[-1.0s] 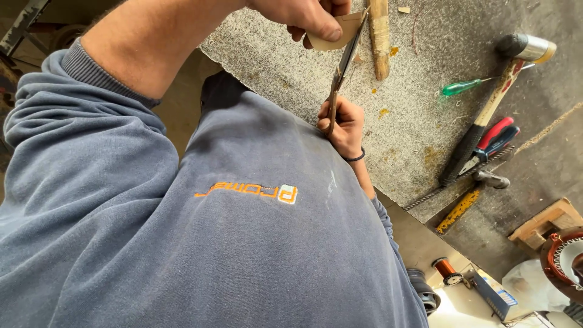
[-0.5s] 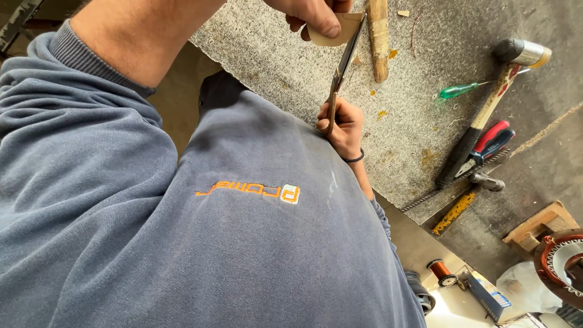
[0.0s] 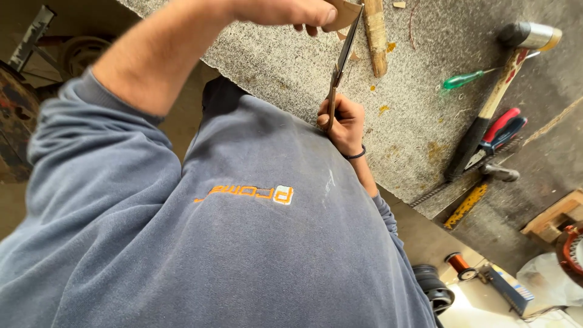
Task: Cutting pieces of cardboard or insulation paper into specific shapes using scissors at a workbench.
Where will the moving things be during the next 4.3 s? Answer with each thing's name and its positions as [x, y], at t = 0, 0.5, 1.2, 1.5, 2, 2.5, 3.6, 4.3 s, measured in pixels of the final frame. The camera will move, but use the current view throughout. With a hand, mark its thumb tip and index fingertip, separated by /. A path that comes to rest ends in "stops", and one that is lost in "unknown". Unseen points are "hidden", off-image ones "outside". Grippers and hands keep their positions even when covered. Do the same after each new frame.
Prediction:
brown cardboard piece: [343, 14] [326, 33] [346, 29] stops
left hand: [330, 27]/[322, 33] [328, 49]/[337, 31] [341, 29]/[338, 31] [349, 23]/[333, 34] [350, 24]/[333, 36] [351, 24]/[344, 30] [351, 30]/[347, 28] [349, 33]/[344, 29]
right hand: [318, 115]/[323, 112] [334, 116]/[322, 101] [330, 120]/[320, 106] [329, 119]/[320, 104] [331, 118]/[321, 103] stops

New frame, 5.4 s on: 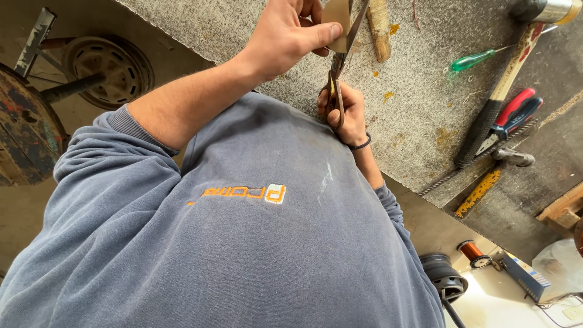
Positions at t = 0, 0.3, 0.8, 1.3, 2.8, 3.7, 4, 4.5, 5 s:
large metal scissors: [335, 69] [334, 70] [336, 70] [337, 69] [336, 68] [330, 71] [327, 73] stops
brown cardboard piece: [336, 24] [335, 24] [337, 24] [338, 26] [345, 40] [334, 43] [330, 44] [327, 42] [325, 45]
left hand: [339, 29]/[329, 22] [338, 29]/[331, 23] [341, 30]/[332, 24] [340, 33]/[338, 6] [342, 30]/[335, 32] [333, 31]/[330, 29] [329, 30]/[325, 30] [328, 29]/[319, 31] [327, 28]/[316, 29]

